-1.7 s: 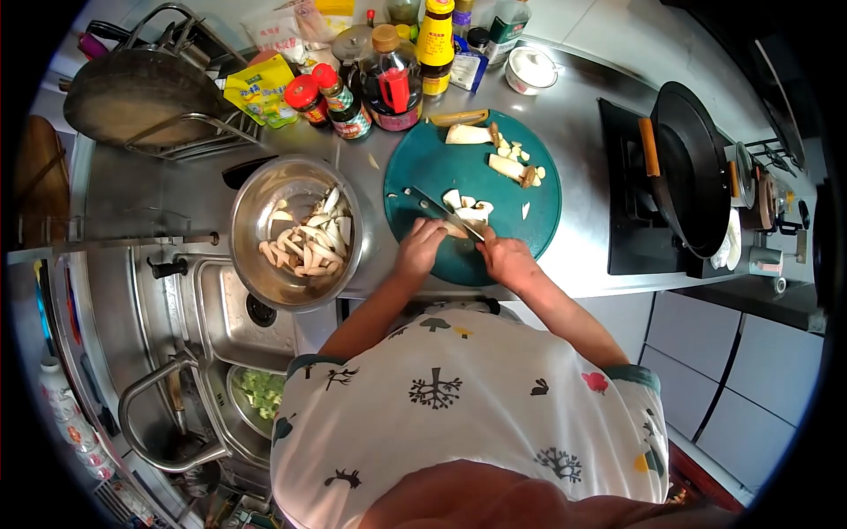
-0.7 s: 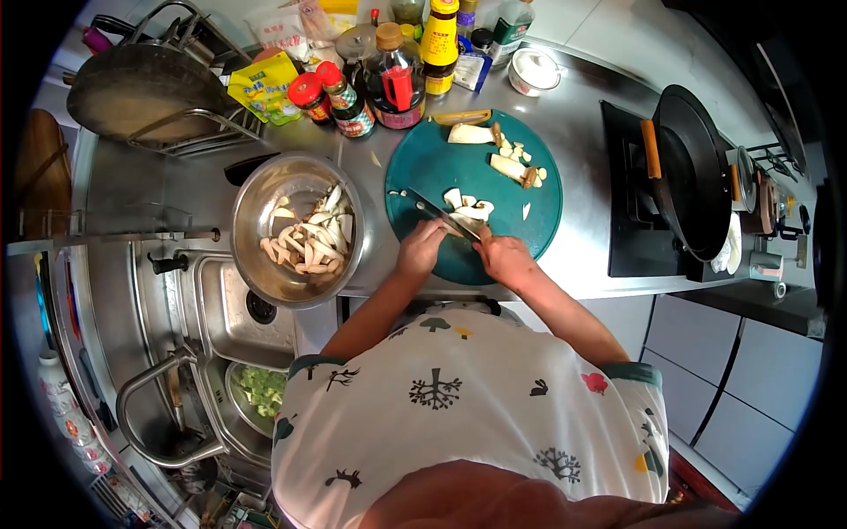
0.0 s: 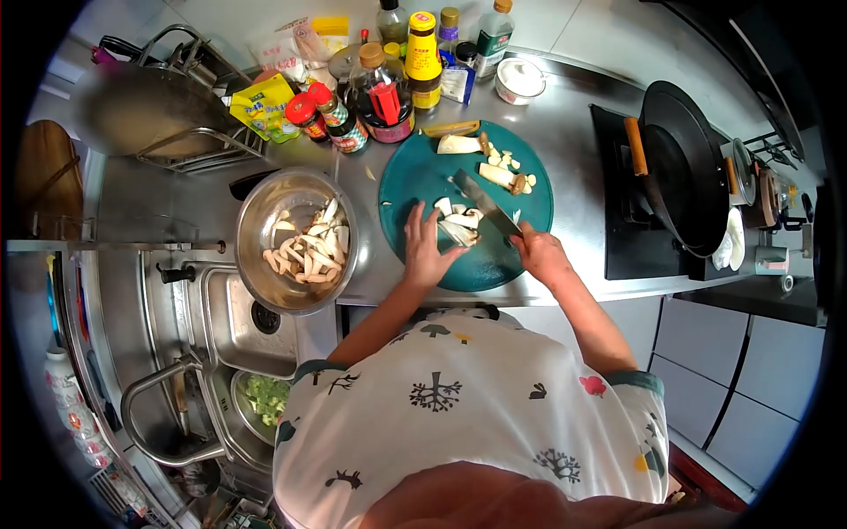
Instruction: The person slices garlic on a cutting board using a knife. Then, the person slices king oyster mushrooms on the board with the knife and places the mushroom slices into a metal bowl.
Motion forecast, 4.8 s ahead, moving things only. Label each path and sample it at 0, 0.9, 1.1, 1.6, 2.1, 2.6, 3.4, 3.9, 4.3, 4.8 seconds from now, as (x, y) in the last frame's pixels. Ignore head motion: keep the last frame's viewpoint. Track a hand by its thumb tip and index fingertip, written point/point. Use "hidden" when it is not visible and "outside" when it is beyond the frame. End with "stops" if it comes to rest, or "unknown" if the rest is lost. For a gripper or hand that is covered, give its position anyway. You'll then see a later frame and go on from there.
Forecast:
steel cleaver: (491, 209) (346, 215) (333, 204) (560, 186) (556, 216) (524, 206) (582, 222) (490, 227) (464, 219) (460, 221)
bunch of king oyster mushroom slices: (458, 224) (326, 231) (315, 242) hidden hidden hidden hidden hidden hidden hidden
king oyster mushroom: (502, 177) (502, 177) (502, 177) (502, 177) (502, 177) (502, 177) (511, 173) (456, 231) stops
left hand: (462, 248)/(442, 214) (332, 221)/(320, 208) (309, 239)/(303, 232) (489, 247)/(506, 234) (467, 252)/(472, 247) (418, 251)/(419, 241) (517, 185)/(525, 176) (452, 242)/(456, 230) stops
right hand: (513, 239)/(520, 234) (373, 253)/(371, 248) (369, 236)/(369, 228) (570, 227)/(570, 221) (562, 248)/(558, 245) (543, 244)/(544, 237) (583, 263)/(589, 265) (520, 259)/(526, 257) (491, 248)/(498, 246) (486, 253)/(494, 253)

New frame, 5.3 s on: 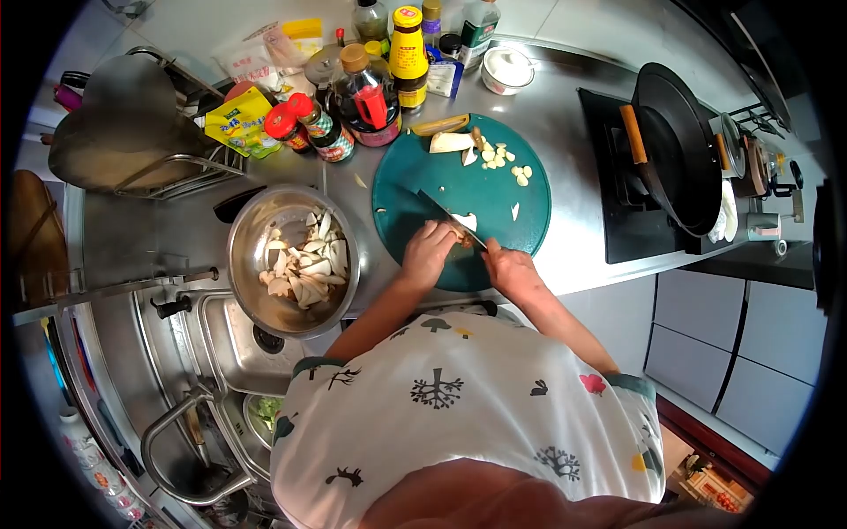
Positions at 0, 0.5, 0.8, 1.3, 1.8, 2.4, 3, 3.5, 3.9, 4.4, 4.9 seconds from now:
steel cleaver: (457, 222) (451, 222) (450, 224) (448, 229) (439, 223) (441, 221) (493, 226) (384, 232) (340, 231) (575, 201) (569, 217)
king oyster mushroom: (454, 233) (452, 229) (451, 228) (455, 227) (454, 225) (453, 219) (464, 219) (353, 239) (309, 277) hidden hidden
left hand: (452, 245)/(457, 237) (443, 243)/(450, 236) (430, 241)/(437, 234) (429, 240)/(436, 233) (427, 235)/(430, 231) (429, 236)/(431, 231) (480, 227)/(459, 201) (365, 229)/(334, 215) (318, 268)/(307, 266) (489, 232)/(493, 224) (495, 224)/(494, 216)
right hand: (485, 255)/(494, 254) (478, 257)/(487, 252) (477, 254)/(486, 251) (476, 257)/(484, 252) (465, 251)/(474, 246) (471, 247)/(477, 241) (506, 251)/(508, 258) (411, 265)/(402, 250) (386, 251)/(394, 242) (582, 240)/(588, 246) (575, 253)/(579, 261)

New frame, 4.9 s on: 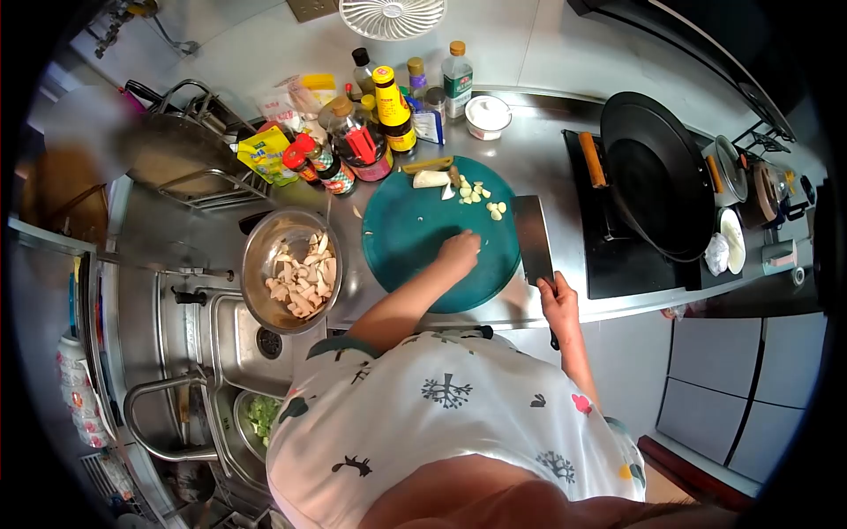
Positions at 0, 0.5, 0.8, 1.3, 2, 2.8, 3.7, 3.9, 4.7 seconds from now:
steel cleaver: (535, 246) (504, 241) (509, 250) (493, 247) (512, 261) (453, 258) (444, 255) (444, 257) (429, 254)
thick king oyster mushroom: (434, 179) (434, 179) (434, 179) (434, 179) (443, 202) (440, 261) (441, 261) (441, 259) (434, 260)
left hand: (470, 256)/(469, 248) (368, 235)/(362, 228) (456, 196)/(446, 192) (310, 265)/(295, 248) (438, 203)/(445, 192) (426, 267)/(431, 256) (425, 272)/(430, 263) (425, 272)/(429, 264) (418, 269)/(423, 261)
right hand: (540, 280)/(546, 289) (521, 275)/(527, 278) (523, 285)/(529, 290) (513, 280)/(517, 281) (526, 299)/(530, 301) (480, 280)/(489, 275) (473, 278)/(481, 275) (469, 276)/(477, 275) (454, 275)/(463, 273)

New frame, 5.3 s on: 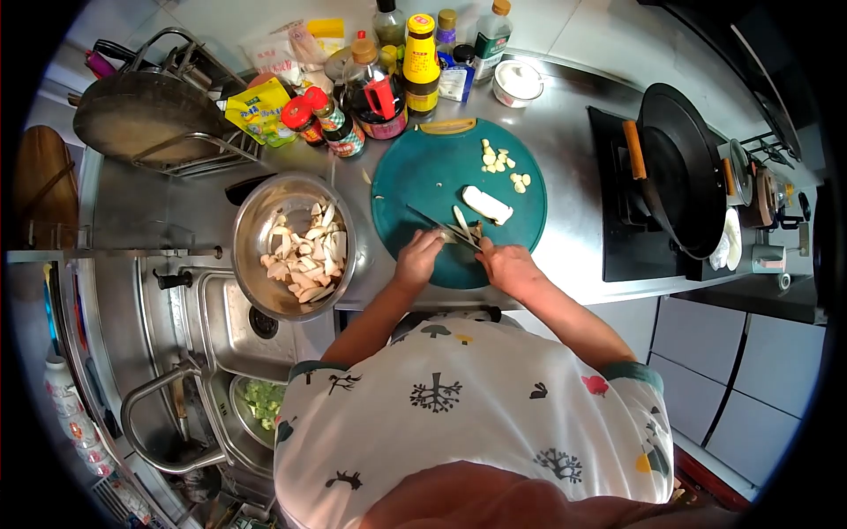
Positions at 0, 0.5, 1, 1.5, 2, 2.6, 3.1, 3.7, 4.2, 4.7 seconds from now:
steel cleaver: (450, 231) (451, 232) (482, 219) (482, 218) (478, 210) (509, 230) (479, 236) (381, 223) (445, 178) (562, 217)
thick king oyster mushroom: (457, 231) (459, 229) (464, 231) (468, 227) (466, 230) (464, 228) (446, 225) (348, 225) hidden hidden
left hand: (436, 247)/(442, 239) (435, 247)/(440, 241) (469, 242)/(475, 233) (468, 241)/(473, 235) (464, 246)/(464, 233) (468, 234)/(467, 223) (456, 225)/(441, 209) (367, 218)/(345, 206) (400, 232)/(399, 218) (473, 218)/(488, 206)
right hand: (477, 256)/(487, 252) (477, 260)/(486, 255) (510, 250)/(519, 248) (507, 252)/(515, 250) (503, 245)/(511, 243) (527, 261)/(533, 256) (489, 261)/(490, 265) (394, 262)/(393, 254) (471, 228)/(477, 221) (563, 257)/(568, 259)

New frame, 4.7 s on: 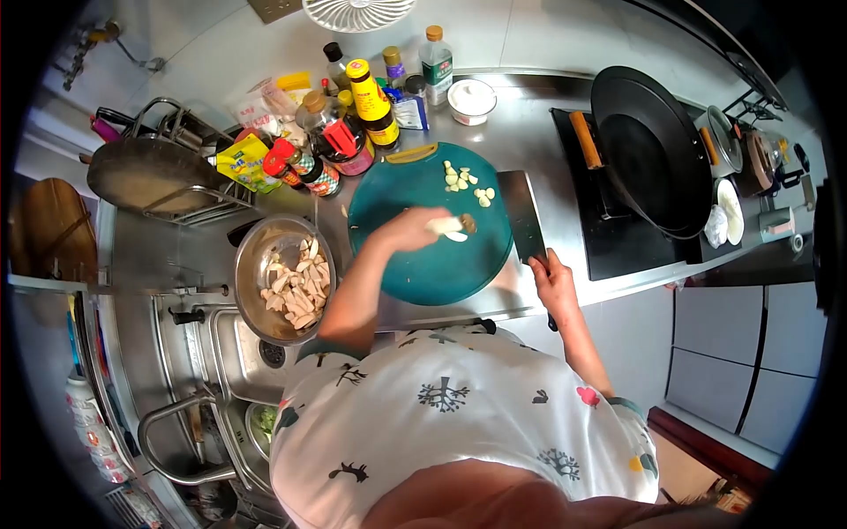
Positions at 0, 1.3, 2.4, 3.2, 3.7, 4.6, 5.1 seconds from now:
steel cleaver: (524, 222) (421, 231) (414, 235) (408, 236) (401, 236) stops
king oyster mushroom half: (449, 225) (414, 242) (413, 242) (413, 240) (415, 239) (413, 234) (419, 232)
left hand: (437, 236)/(451, 223) (410, 249)/(415, 246) (402, 252)/(405, 247) (397, 251)/(401, 246) stops
right hand: (530, 261)/(537, 263) (448, 256)/(454, 252) (440, 259)/(449, 255) (431, 256)/(439, 249) (428, 257)/(436, 250) (417, 258)/(428, 250) (421, 259)/(430, 250)

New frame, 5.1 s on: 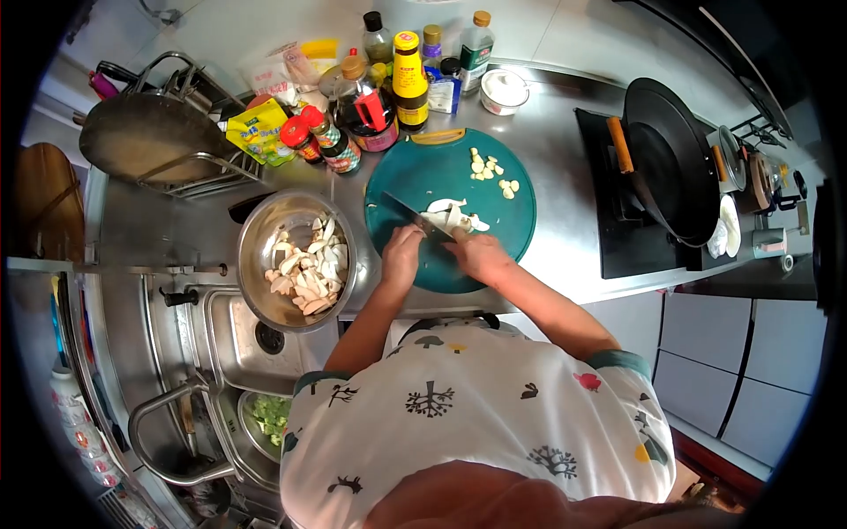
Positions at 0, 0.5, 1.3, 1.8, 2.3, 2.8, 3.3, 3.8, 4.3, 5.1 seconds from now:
steel cleaver: (423, 221) (509, 225) (411, 229) (388, 213) (540, 203) (480, 228) (445, 274) (489, 227) (492, 228) (499, 230)
king oyster mushroom half: (449, 218) (463, 229) (393, 220) (316, 261) hidden hidden hidden hidden hidden hidden
left hand: (420, 239)/(424, 234) (469, 247)/(467, 222) (406, 218)/(390, 209) (334, 261)/(326, 251) (480, 243)/(486, 235) (414, 246)/(411, 230) (413, 269)/(415, 262) (393, 292)/(393, 289) (371, 264)/(368, 260) (359, 203)/(359, 202)
right hand: (450, 246)/(458, 238) (524, 251)/(523, 247) (417, 258)/(413, 258) (426, 247)/(429, 238) (557, 240)/(564, 240) (519, 260)/(525, 245) (486, 284)/(480, 271) (516, 257)/(523, 243) (521, 258)/(526, 244) (546, 257)/(549, 247)

